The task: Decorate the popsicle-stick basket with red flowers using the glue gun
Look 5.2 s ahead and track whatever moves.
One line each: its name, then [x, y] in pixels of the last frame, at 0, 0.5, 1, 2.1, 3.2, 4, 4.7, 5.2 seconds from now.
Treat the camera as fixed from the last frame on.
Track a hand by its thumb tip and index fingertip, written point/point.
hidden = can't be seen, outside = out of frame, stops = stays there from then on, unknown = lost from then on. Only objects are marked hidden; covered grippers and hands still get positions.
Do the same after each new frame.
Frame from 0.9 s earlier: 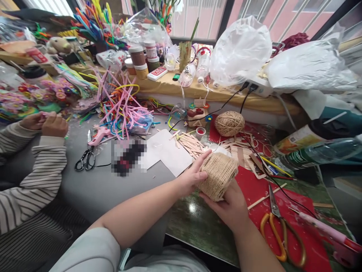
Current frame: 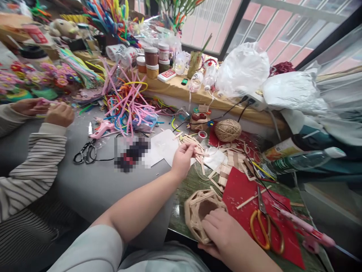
twine-wrapped popsicle-stick basket: [204, 215] [198, 197] [202, 181] stops
red flower: hidden hidden hidden hidden [213, 131] [207, 161] [208, 164] [210, 164]
left hand: [196, 145]/[197, 147] [192, 140]/[192, 141] [198, 144]/[199, 152] [185, 139]/[188, 138] [199, 156]/[201, 153] [207, 168]/[210, 158] [208, 166]/[210, 163] [207, 166]/[210, 162]
right hand: [200, 238]/[206, 237] [193, 230]/[196, 203] [224, 240]/[222, 224] [204, 136]/[202, 137] [214, 132]/[217, 134] [208, 164]/[207, 164] [210, 166]/[210, 166] [210, 166]/[210, 165]

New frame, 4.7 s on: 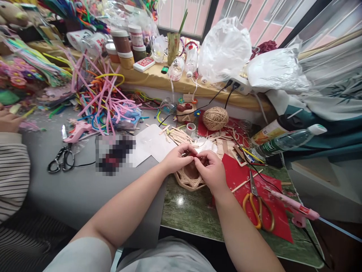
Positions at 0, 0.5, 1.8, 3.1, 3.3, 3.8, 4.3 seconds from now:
left hand: [194, 159]/[196, 155] [193, 158]/[196, 154] [194, 158]/[195, 155] [196, 156]/[196, 153] [196, 155]/[195, 153] [196, 153]/[195, 153] [183, 128]/[185, 130]

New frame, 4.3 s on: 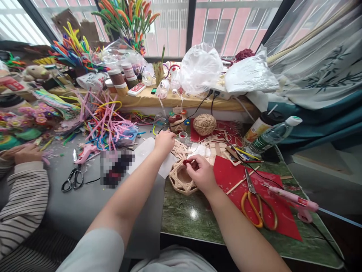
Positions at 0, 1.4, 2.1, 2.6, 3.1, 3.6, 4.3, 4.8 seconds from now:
bunch of small red and pink flowers on thin stems: hidden [175, 123] [169, 123] [157, 124] [167, 137] [161, 135] [160, 138] [158, 132]
left hand: [174, 138]/[177, 139] [179, 130]/[175, 129] [177, 127]/[172, 124] [161, 128]/[159, 126] [168, 140]/[168, 139] [163, 140]/[161, 136] [159, 140]/[161, 135] [158, 135]/[155, 133]

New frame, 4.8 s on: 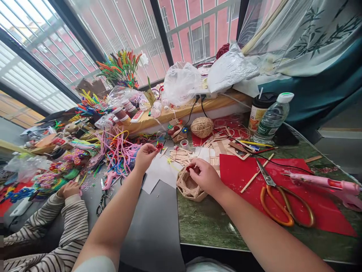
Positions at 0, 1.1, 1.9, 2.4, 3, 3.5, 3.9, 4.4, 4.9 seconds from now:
bunch of small red and pink flowers on thin stems: [158, 147] [159, 161] [167, 157] [165, 155] [165, 157] [165, 159] [163, 161] [165, 158] [165, 158]
left hand: [158, 149]/[156, 149] [158, 156]/[160, 157] [170, 146]/[167, 150] [163, 144]/[163, 148] [156, 155]/[156, 155] [159, 154]/[163, 153] [160, 158]/[163, 158] [155, 147]/[152, 145] [141, 153]/[134, 153]

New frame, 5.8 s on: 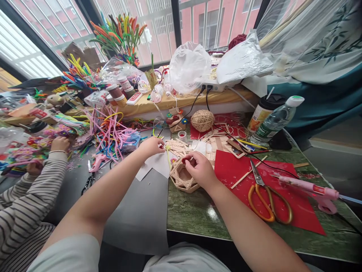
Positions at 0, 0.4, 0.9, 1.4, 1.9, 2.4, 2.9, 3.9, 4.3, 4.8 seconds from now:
red flower: [186, 159] [185, 160] [186, 159] [186, 159] [186, 159] [186, 159] [186, 159] [197, 150] [183, 161] [184, 159]
bunch of small red and pink flowers on thin stems: [162, 147] [152, 144] [159, 138] [168, 131] [143, 163] [143, 154] [143, 157] [142, 163] stops
left hand: [164, 150]/[163, 146] [151, 147]/[153, 144] [167, 154]/[174, 158] [165, 140]/[165, 138] [149, 149]/[142, 150] [143, 146]/[140, 149] [160, 158]/[166, 158] [185, 160]/[189, 157] [179, 151]/[186, 156] [184, 160]/[187, 159]
right hand: [187, 161]/[185, 160] [187, 161]/[184, 160] [187, 161]/[185, 160] [187, 161]/[185, 161] [187, 161]/[185, 160] [187, 161]/[185, 160] [187, 161]/[185, 160] [198, 149]/[200, 147] [185, 160]/[186, 157] [183, 161]/[182, 160]

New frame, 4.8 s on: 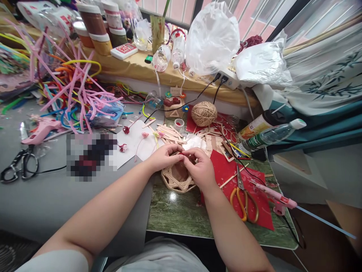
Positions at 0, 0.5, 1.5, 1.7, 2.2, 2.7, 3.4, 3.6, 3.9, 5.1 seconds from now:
red flower: [184, 155] [183, 155] [163, 134] [167, 137] [172, 143] [173, 145] [171, 143] [172, 142] [170, 138] [183, 159]
left hand: [185, 157]/[186, 155] [184, 158]/[185, 155] [164, 135]/[166, 131] [170, 138]/[170, 136] [176, 145]/[175, 142] [176, 146]/[175, 144] [175, 145]/[174, 143] [173, 142]/[172, 141] [171, 136]/[170, 135] [185, 158]/[183, 156]
right hand: [184, 156]/[182, 155] [197, 152]/[192, 150] [187, 159]/[185, 156] [179, 166]/[177, 169] [176, 167]/[177, 174] [178, 169]/[177, 176] [190, 163]/[187, 169] [219, 153]/[215, 165] [201, 150]/[207, 139] [187, 159]/[181, 153]

